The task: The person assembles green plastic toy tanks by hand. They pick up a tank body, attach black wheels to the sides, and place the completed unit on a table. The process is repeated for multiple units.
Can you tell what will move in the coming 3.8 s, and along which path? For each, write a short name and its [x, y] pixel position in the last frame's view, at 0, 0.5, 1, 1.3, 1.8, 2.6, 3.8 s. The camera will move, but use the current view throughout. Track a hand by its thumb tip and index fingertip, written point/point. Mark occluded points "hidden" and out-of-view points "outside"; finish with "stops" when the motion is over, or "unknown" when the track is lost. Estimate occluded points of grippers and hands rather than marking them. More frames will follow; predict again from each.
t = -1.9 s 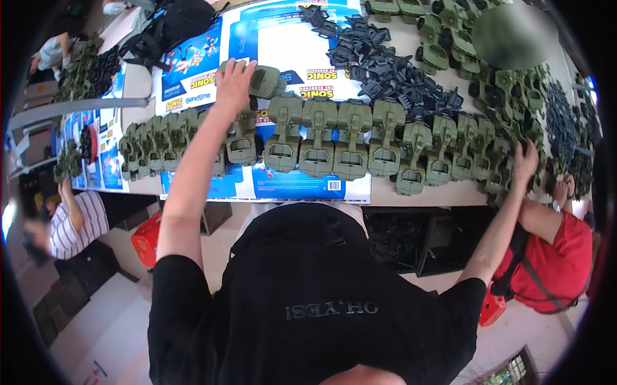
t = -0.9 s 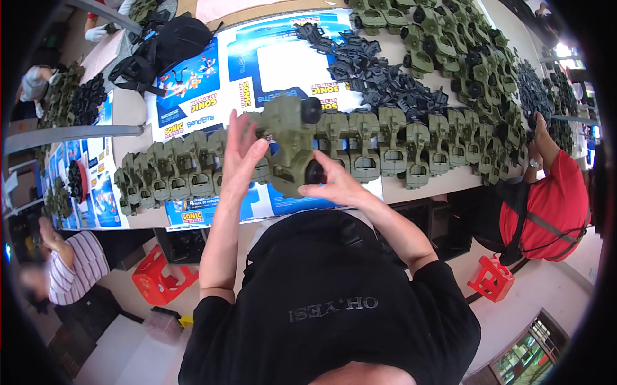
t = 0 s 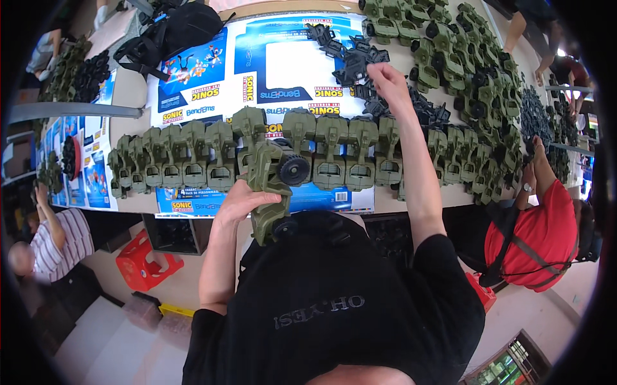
green toy vehicle: [272, 191] [282, 203] [269, 195] [277, 201] [284, 215] [300, 222] [296, 231]
black plastic bumper piece: [372, 73] [340, 177] [318, 188] [325, 169] [334, 177] [350, 190] [353, 191]
left hand: [281, 201]/[278, 178] [256, 222]/[316, 180] [243, 197]/[300, 162] [254, 216]/[306, 171] [262, 228]/[306, 198] [315, 243]/[311, 187] [323, 242]/[310, 208]
right hand: [369, 68]/[368, 74] [359, 165]/[353, 170] [333, 198]/[333, 195] [338, 184]/[329, 176] [326, 236]/[320, 201] [349, 214]/[346, 168] [373, 138]/[333, 174]

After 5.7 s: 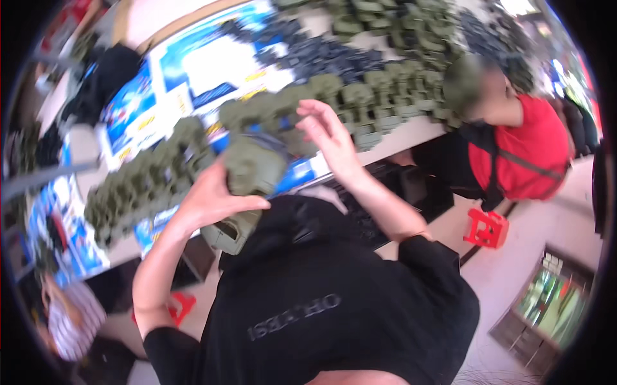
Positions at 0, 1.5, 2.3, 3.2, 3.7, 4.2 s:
green toy vehicle: [195, 146] [198, 147] [193, 161] [231, 220] [244, 210] [239, 207]
black plastic bumper piece: hidden [331, 52] [309, 184] [292, 162] [279, 165] [266, 169]
left hand: [265, 202]/[248, 161] [190, 128]/[183, 121] [205, 156]/[178, 125] [244, 235]/[243, 182] [264, 224]/[247, 167] [259, 226]/[248, 167]
right hand: [306, 123]/[298, 107] [327, 60]/[326, 42] [317, 192]/[297, 183] [293, 171]/[277, 146] [250, 167]/[257, 155] [278, 175]/[260, 157]

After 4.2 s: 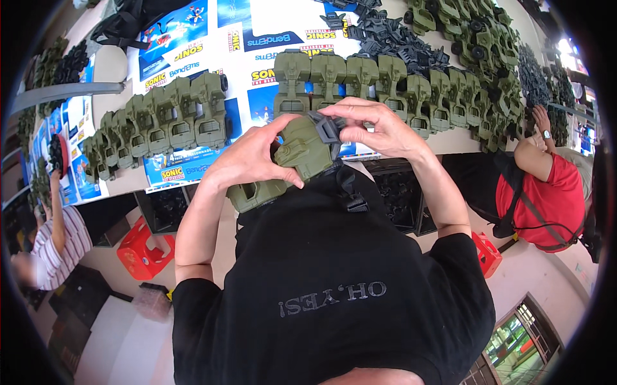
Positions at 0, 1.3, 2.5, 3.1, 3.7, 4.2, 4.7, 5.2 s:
green toy vehicle: [289, 162] [295, 163] [321, 208] [349, 103] [487, 101] [493, 104] hidden hidden
black plastic bumper piece: [328, 129] [344, 102] [362, 203] [377, 79] hidden hidden hidden hidden
green toy vehicle: [209, 109] [209, 109] [209, 109] [209, 109] [209, 109] [209, 111] [216, 103] [228, 115]
left hand: [302, 187]/[304, 121] [327, 160]/[310, 117] [309, 220]/[333, 168] [363, 110]/[323, 54] [403, 104]/[393, 76] [215, 103]/[194, 102] [237, 104]/[199, 95] [250, 122]/[222, 97]
right hand: [339, 139]/[323, 115] [357, 115]/[335, 106] [354, 159]/[320, 169] [377, 115]/[400, 81] [473, 112]/[490, 108] [483, 100]/[498, 96] [337, 20]/[347, 15] [325, 27]/[324, 16]

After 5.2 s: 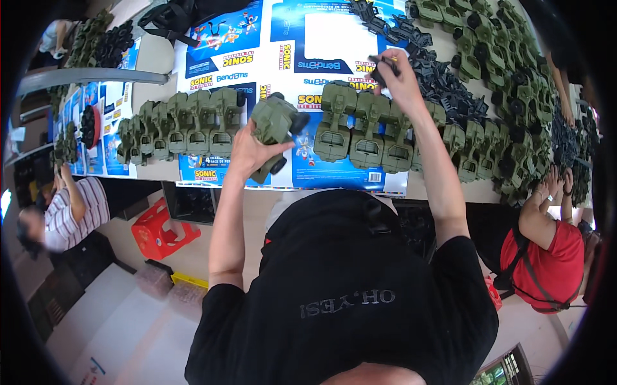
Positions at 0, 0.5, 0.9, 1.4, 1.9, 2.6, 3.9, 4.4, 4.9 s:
green toy vehicle: [272, 135] [317, 191] [328, 195] [330, 200] [336, 196] [335, 197] [338, 244] [339, 203] [474, 131]
black plastic bumper piece: [385, 70] [390, 157] [375, 159] [383, 155] [387, 160] [385, 158] [373, 241] [369, 177] hidden
left hand: [292, 147]/[267, 115] [326, 220]/[320, 165] [341, 215]/[322, 166] [350, 209]/[319, 173] [356, 206]/[321, 171] [360, 207]/[325, 170] [327, 258]/[336, 208] [348, 226]/[341, 169] [471, 138]/[438, 109]
right hand: [377, 65]/[378, 53] [422, 136]/[378, 125] [386, 165]/[367, 138] [397, 137]/[362, 138] [401, 140]/[367, 134] [400, 137]/[365, 131] [374, 204]/[343, 207] [393, 144]/[370, 131] [454, 162]/[487, 140]

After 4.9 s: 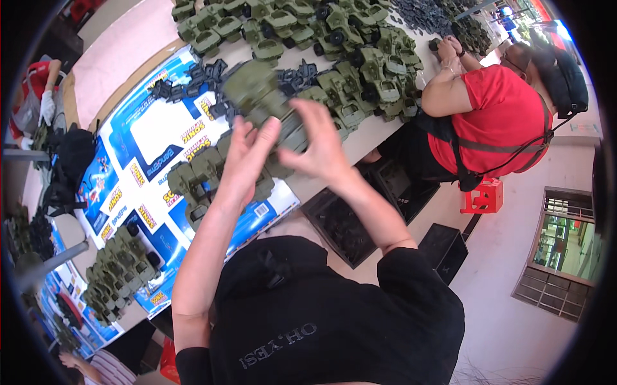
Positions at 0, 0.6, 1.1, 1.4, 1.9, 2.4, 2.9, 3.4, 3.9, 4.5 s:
green toy vehicle: [267, 114] [377, 35] hidden hidden hidden hidden hidden hidden hidden hidden
green toy vehicle: [138, 252] [138, 252] [138, 247] [159, 241] [173, 247] [164, 248] stops
green toy vehicle: hidden hidden hidden hidden [95, 74] [95, 74] [95, 74] [91, 72] [103, 203] [152, 258]
pair of green toy vehicles: hidden hidden hidden hidden [112, 47] [112, 47] [113, 44] [111, 46] [122, 149] [139, 187]
left hand: [269, 122]/[244, 121] [179, 223]/[179, 220] [149, 236]/[134, 252] [174, 235]/[149, 240] [185, 241]/[166, 243] [142, 239]/[131, 235] [105, 87]/[84, 80] [105, 71]/[90, 72] [133, 223]/[101, 213] [190, 290]/[151, 272]
right hand: [285, 150]/[296, 102] [376, 33]/[389, 23] [338, 27]/[344, 16] [192, 83]/[194, 77] [175, 113]/[185, 97] [155, 71]/[157, 48] [113, 59]/[105, 35] [112, 60]/[114, 42] [136, 173]/[123, 148] [125, 188]/[129, 180]

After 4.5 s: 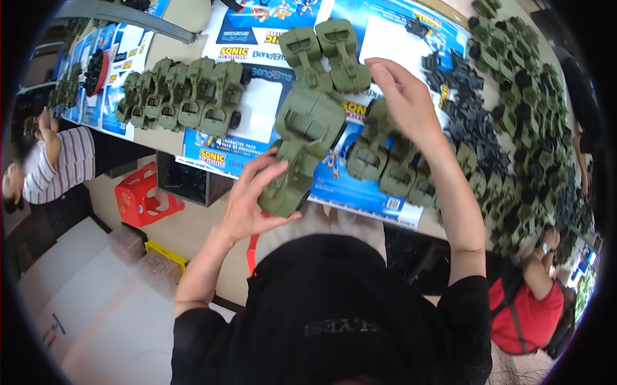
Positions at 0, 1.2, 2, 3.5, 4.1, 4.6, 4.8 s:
green toy vehicle: [302, 149] [297, 189] [301, 206] [286, 233] [296, 250] [293, 276] [299, 270]
black plastic bumper piece: [417, 27] [412, 30] [357, 178] [350, 212] [351, 243] [330, 290] [333, 285]
left hand: [296, 213]/[285, 161] [305, 210]/[294, 164] [327, 223]/[328, 170] [319, 263]/[310, 189] [312, 280]/[318, 216] [293, 293]/[319, 250] [295, 289]/[323, 241]
right hand: [375, 70]/[368, 64] [407, 30]/[420, 37] [362, 193]/[358, 169] [362, 196]/[340, 183] [373, 200]/[338, 212] [330, 256]/[311, 243] [333, 243]/[312, 235]

